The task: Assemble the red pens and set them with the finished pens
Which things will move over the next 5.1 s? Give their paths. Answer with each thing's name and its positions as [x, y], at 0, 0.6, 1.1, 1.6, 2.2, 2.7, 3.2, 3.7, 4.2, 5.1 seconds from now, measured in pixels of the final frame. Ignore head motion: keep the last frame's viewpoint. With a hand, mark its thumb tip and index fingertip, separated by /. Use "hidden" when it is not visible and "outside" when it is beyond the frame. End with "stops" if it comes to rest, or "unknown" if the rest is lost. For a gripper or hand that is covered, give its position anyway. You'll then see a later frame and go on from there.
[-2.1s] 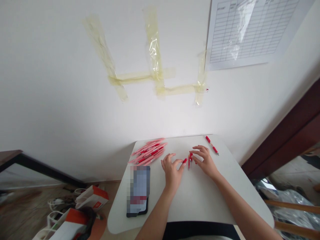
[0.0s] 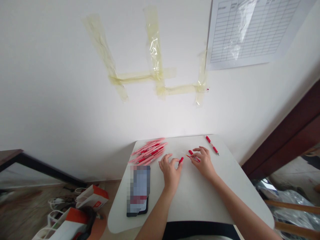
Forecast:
thin red ink refill: [191, 157] [196, 153] [196, 152] [194, 154] [190, 157] [188, 158] [187, 157] [183, 156] [182, 157] hidden
left hand: [180, 162]/[179, 162] [180, 163]/[180, 163] [182, 165]/[182, 164] [184, 166]/[183, 165] [184, 165]/[183, 165] [182, 164]/[183, 164] [182, 164]/[183, 163] [178, 165]/[179, 166] [179, 165]/[177, 166] [195, 166]/[192, 160]
right hand: [191, 157]/[191, 158] [196, 152]/[193, 151] [196, 152]/[199, 141] [196, 151]/[202, 141] [193, 154]/[196, 149] [193, 153]/[193, 152] [200, 150]/[199, 143] [201, 154]/[200, 153] [201, 154]/[200, 153] [203, 160]/[201, 160]

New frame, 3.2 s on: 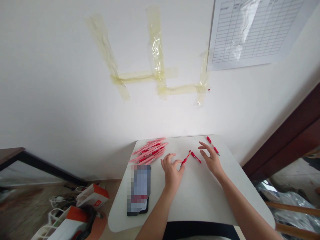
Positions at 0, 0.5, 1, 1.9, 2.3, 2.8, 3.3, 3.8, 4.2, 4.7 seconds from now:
small red pen plunger: [199, 161] [199, 161] [199, 161] [199, 161] [199, 161] [199, 161] [200, 160] [194, 158] [189, 160] [190, 161]
left hand: [182, 164]/[183, 163] [179, 165]/[180, 166] [179, 165]/[178, 165] [196, 167]/[192, 160] [201, 162]/[195, 157] [195, 161]/[193, 158] [199, 158]/[196, 158] [190, 160]/[191, 158] [186, 163]/[187, 162] [187, 163]/[188, 162]
right hand: [201, 150]/[199, 143] [202, 154]/[201, 153] [202, 154]/[201, 153] [203, 160]/[202, 160] [203, 159]/[203, 160] [204, 158]/[204, 160] [205, 158]/[204, 159] [203, 157]/[202, 157] [198, 159]/[196, 159] [198, 159]/[195, 159]

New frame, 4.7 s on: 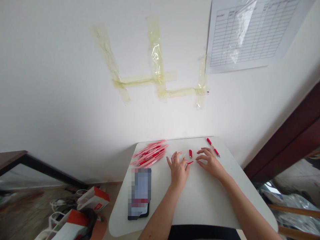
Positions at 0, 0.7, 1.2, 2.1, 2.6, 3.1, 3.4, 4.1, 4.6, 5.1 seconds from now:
right hand: [199, 161]/[196, 161] [197, 162]/[194, 163] [196, 162]/[193, 163] [195, 159]/[194, 154] [195, 160]/[194, 159] [194, 161]/[193, 159] [194, 159]/[194, 160] [194, 161]/[194, 163] stops

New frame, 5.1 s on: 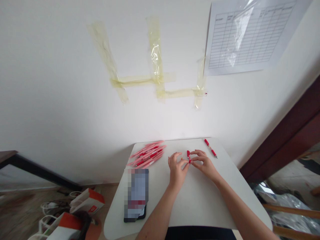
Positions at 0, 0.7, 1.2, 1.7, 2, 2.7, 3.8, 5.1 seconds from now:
clear pen barrel with red clip: [189, 154] [189, 154] [188, 157] [185, 155] [180, 161] stops
small red pen plunger: [190, 161] [195, 158] [198, 156] [197, 158] [194, 162] [191, 165] [195, 162] [192, 165]
left hand: [187, 163]/[189, 163] [186, 162]/[189, 157] [185, 156]/[190, 159] [184, 156]/[186, 155] [179, 162]/[181, 161] [179, 163]/[183, 164] [185, 167]/[188, 165] [182, 162]/[185, 163]
right hand: [191, 162]/[190, 163] [195, 160]/[196, 161] [198, 158]/[199, 159] [199, 161]/[199, 162] [197, 164]/[196, 165] [194, 167]/[194, 167] [198, 164]/[198, 164] [196, 167]/[195, 167]

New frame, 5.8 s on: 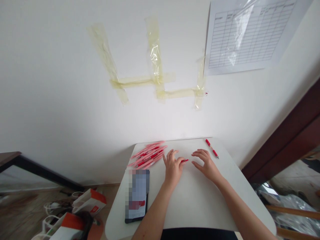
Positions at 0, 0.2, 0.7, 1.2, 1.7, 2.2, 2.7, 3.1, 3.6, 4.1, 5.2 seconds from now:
red pen grip section with metal tip: hidden hidden [178, 170] [179, 168] [186, 164] [189, 164] [189, 164] [194, 159] [196, 160] [194, 160] [192, 162]
thin red ink refill: hidden hidden [176, 162] [177, 161] [184, 159] [185, 159] [185, 159] [188, 157] [189, 158] [187, 160] [185, 162]
clear pen barrel with red clip: [182, 161] [178, 163] [169, 155] [168, 156] [169, 156] [170, 157] [171, 156] [172, 158] [174, 158] [175, 160] [180, 163]
left hand: [183, 162]/[185, 161] [182, 159]/[182, 158] [170, 156]/[171, 153] [169, 156]/[170, 154] [170, 156]/[171, 154] [172, 158]/[172, 156] [172, 158]/[173, 156] [173, 159]/[174, 157] [175, 160]/[176, 158] [176, 161]/[177, 159] [181, 164]/[183, 162]
right hand: [193, 162]/[191, 156] [194, 162]/[191, 157] [187, 170]/[184, 165] [184, 173]/[180, 170] [188, 168]/[187, 168] [193, 166]/[191, 163] [191, 165]/[192, 165] [196, 160]/[196, 160] [197, 161]/[197, 160] [198, 162]/[196, 160] [194, 163]/[192, 162]

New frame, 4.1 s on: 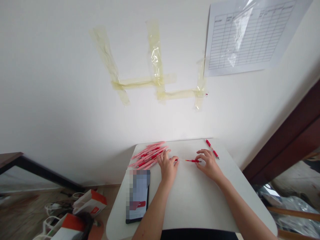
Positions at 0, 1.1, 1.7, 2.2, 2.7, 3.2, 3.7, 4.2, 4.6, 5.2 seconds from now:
left hand: [177, 162]/[178, 160] [182, 164]/[183, 163] stops

